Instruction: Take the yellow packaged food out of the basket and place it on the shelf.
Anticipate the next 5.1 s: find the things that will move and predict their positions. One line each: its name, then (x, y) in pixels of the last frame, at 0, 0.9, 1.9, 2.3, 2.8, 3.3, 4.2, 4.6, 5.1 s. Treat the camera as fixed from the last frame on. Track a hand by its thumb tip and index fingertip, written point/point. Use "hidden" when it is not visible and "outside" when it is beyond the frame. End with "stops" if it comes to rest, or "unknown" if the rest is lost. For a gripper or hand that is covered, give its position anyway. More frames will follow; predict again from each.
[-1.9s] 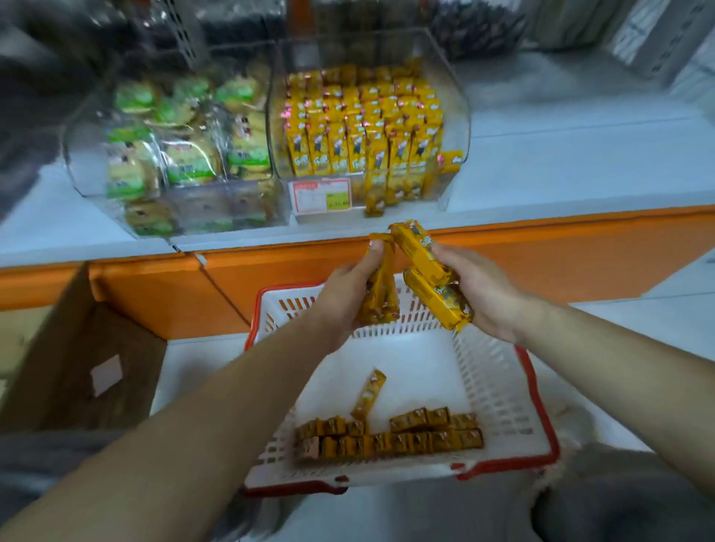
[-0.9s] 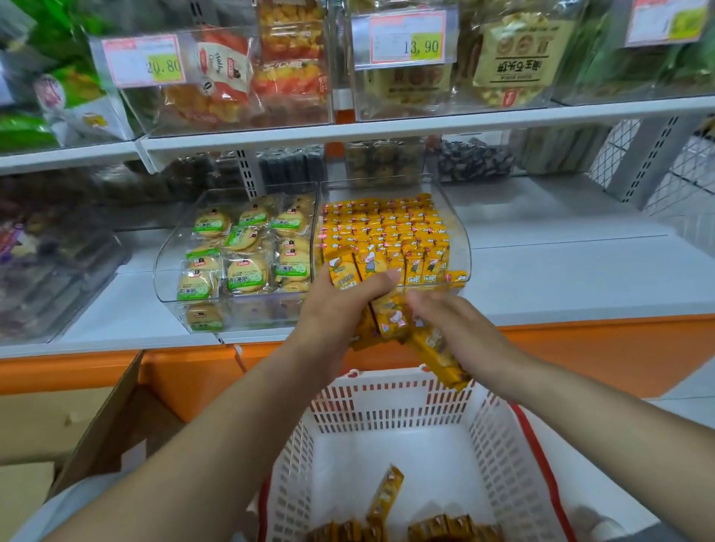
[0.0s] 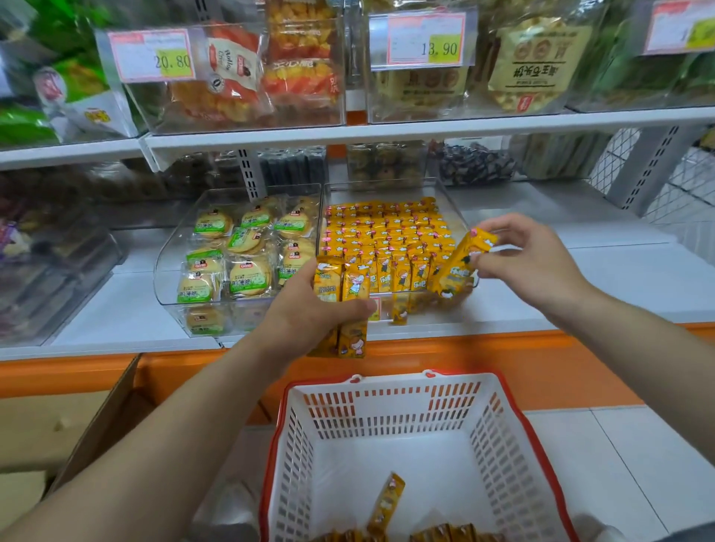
yellow snack packet: (461, 264) (418, 264) hidden hidden hidden hidden hidden hidden hidden
yellow snack packet: (354, 310) (347, 297) (408, 264) (382, 275) (396, 278) hidden hidden hidden hidden
yellow snack packet: (326, 297) (319, 284) (306, 290) (282, 295) (306, 298) (389, 313) (387, 315) (367, 250) (353, 275)
yellow snack packet: hidden hidden (330, 277) (303, 284) (326, 284) (379, 362) (337, 311) (284, 281) (278, 283)
left hand: (377, 304)/(354, 273) (367, 286)/(342, 264) (343, 289)/(332, 283) (316, 296)/(308, 288) (341, 299)/(329, 291) (421, 323)/(409, 297) (365, 265)/(345, 255) (294, 276)/(286, 245) (287, 274)/(275, 242)
right hand: (469, 260)/(473, 236) (396, 266)/(400, 252) (409, 261)/(423, 233) (363, 275)/(373, 256) (381, 272)/(387, 261) (385, 302)/(380, 283) (378, 315)/(364, 271) (358, 248)/(376, 220) (344, 282)/(353, 259)

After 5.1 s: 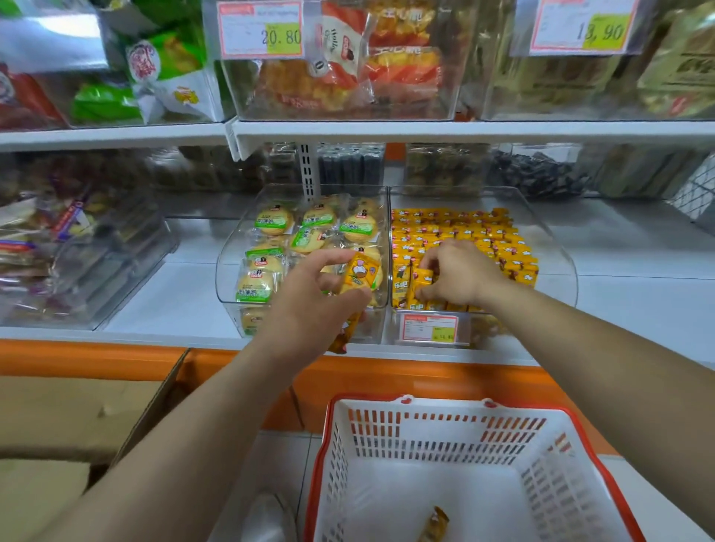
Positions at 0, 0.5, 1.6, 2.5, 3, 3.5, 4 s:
yellow snack packet: (356, 293) (423, 313) (463, 271) (421, 285) hidden hidden hidden
left hand: (368, 284)/(355, 247) (439, 318)/(420, 293) (417, 290)/(397, 250) (411, 307)/(388, 280) (476, 383)/(474, 355) (449, 536)/(435, 516) outside/(428, 510)
right hand: (410, 294)/(420, 270) (460, 303)/(447, 277) (472, 265)/(480, 242) (405, 278)/(408, 260) (548, 383)/(546, 376) outside/(500, 540) outside

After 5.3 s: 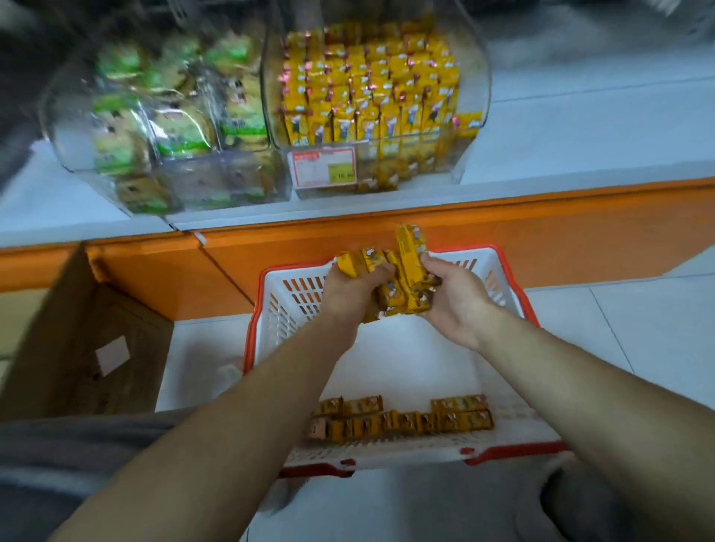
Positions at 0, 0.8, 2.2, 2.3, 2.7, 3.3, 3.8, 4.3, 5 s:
yellow snack packet: (350, 268) (298, 99) (302, 83) (299, 82) (303, 83) (298, 84) (311, 89) (303, 109) (324, 121)
yellow snack packet: (412, 259) (458, 100) (468, 47) (471, 36) (448, 119) (443, 119) (445, 115) (447, 108) (447, 108)
yellow snack packet: (413, 295) (378, 167) (364, 160) (363, 159) (366, 161) (370, 156) (398, 128) (429, 145) (427, 148)
yellow snack packet: (382, 279) (344, 133) (338, 117) (338, 116) (341, 116) (339, 119) (352, 121) (341, 137) (367, 143)
left hand: (393, 272)/(387, 267) (378, 136)/(347, 107) (361, 124)/(335, 84) (361, 122)/(333, 85) (363, 123)/(338, 83) (361, 117)/(337, 93) (378, 110)/(356, 94) (362, 123)/(344, 110) (381, 126)/(379, 121)
right hand: (419, 260)/(398, 263) (446, 133)/(452, 103) (464, 82)/(480, 17) (467, 69)/outside (456, 110)/(448, 90) (455, 103)/(453, 97) (402, 90)/(399, 57) (426, 120)/(419, 98) (373, 91)/(358, 71)

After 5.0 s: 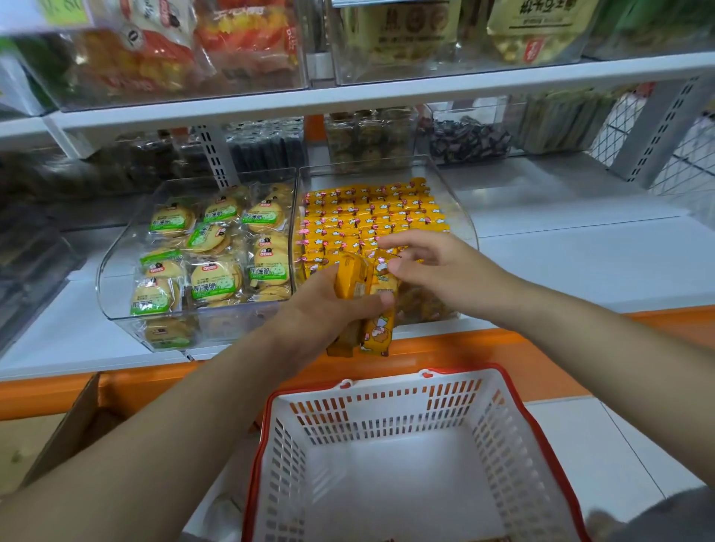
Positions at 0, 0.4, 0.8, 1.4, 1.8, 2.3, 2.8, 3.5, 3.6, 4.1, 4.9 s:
yellow snack packet: (347, 297) (330, 283) (329, 281) (341, 286) (340, 287) (374, 293) (375, 270) (410, 234) (415, 242) (402, 245) (396, 283)
yellow snack packet: (381, 304) (400, 267) (404, 290) (417, 266) (412, 290) hidden hidden hidden hidden hidden hidden
left hand: (394, 298)/(391, 286) (371, 274)/(363, 263) (372, 270)/(365, 264) (366, 291)/(362, 276) (366, 292)/(355, 268) (402, 309)/(373, 266) (381, 286)/(365, 257) (366, 264)/(364, 246) (366, 253)/(368, 240) (390, 259)/(389, 262) (390, 260)/(391, 260)
right hand: (386, 263)/(372, 244) (409, 259)/(412, 248) (391, 293)/(376, 242) (415, 274)/(411, 242) (406, 278)/(405, 274) (369, 258)/(374, 249) (405, 264)/(395, 251) (413, 231)/(420, 204) (421, 242)/(430, 218) (410, 236)/(399, 207) (394, 296)/(390, 268)

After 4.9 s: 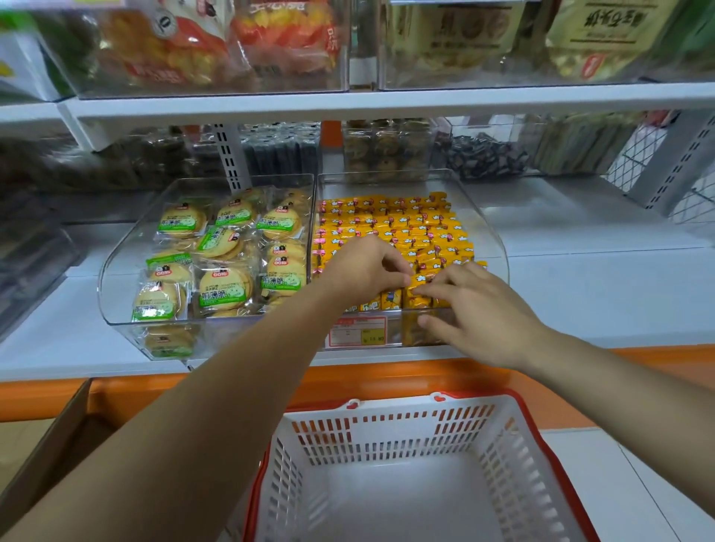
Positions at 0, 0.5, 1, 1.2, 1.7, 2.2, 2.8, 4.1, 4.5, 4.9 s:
yellow snack packet: (418, 302) (422, 321) hidden hidden hidden hidden hidden hidden hidden hidden
yellow snack packet: hidden hidden hidden hidden hidden outside outside (446, 336) (438, 351) (441, 253)
yellow snack packet: hidden hidden hidden hidden hidden hidden hidden (426, 398) (403, 377) (345, 310)
yellow snack packet: hidden hidden hidden hidden outside outside outside (394, 332) (374, 331) (320, 270)
yellow snack packet: hidden hidden hidden hidden hidden hidden outside (375, 338) (358, 331) (304, 267)
left hand: (411, 277)/(412, 276) (410, 403)/(408, 402) outside outside outside outside outside (432, 338)/(408, 315) (424, 352)/(398, 312) (371, 294)/(344, 254)
right hand: (416, 316)/(411, 285) (432, 404)/(431, 387) outside outside outside outside outside (456, 346)/(443, 339) (424, 370)/(430, 305) (435, 263)/(463, 217)

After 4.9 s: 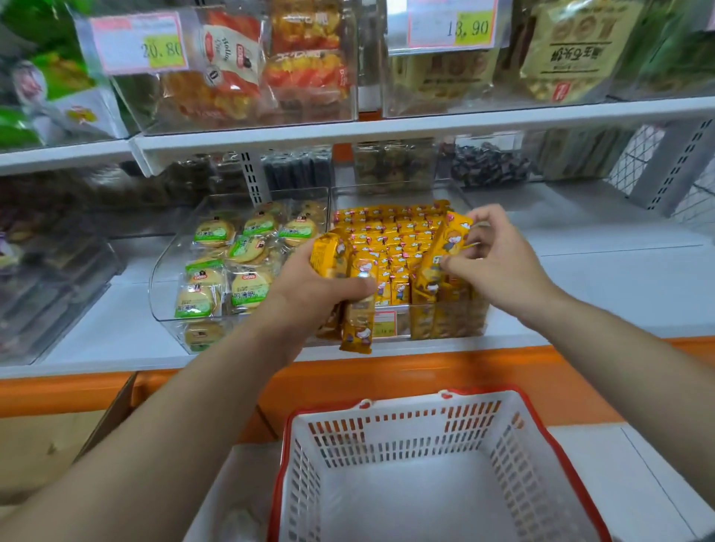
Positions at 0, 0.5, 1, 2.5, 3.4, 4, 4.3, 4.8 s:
yellow snack packet: (442, 253) (428, 249) (404, 292) hidden hidden hidden hidden hidden
yellow snack packet: (360, 302) (360, 306) (339, 309) (384, 271) hidden hidden hidden hidden
yellow snack packet: (338, 268) (339, 264) (321, 262) (308, 285) (366, 308) (383, 289) (373, 308) (362, 293)
yellow snack packet: (325, 266) (327, 264) (307, 262) (284, 279) (337, 297) (316, 290) (306, 286) (265, 292)
left hand: (381, 287)/(358, 255) (374, 282)/(351, 250) (354, 275)/(320, 247) (323, 272)/(312, 263) (377, 287)/(374, 281) (354, 275)/(347, 270) (339, 271)/(337, 275) (286, 279)/(268, 267)
right hand: (438, 262)/(460, 221) (427, 252)/(445, 220) (402, 295)/(396, 274) (386, 272)/(388, 248) (365, 251)/(364, 264) (397, 269)/(378, 272) (360, 312)/(350, 264) (354, 298)/(351, 287)

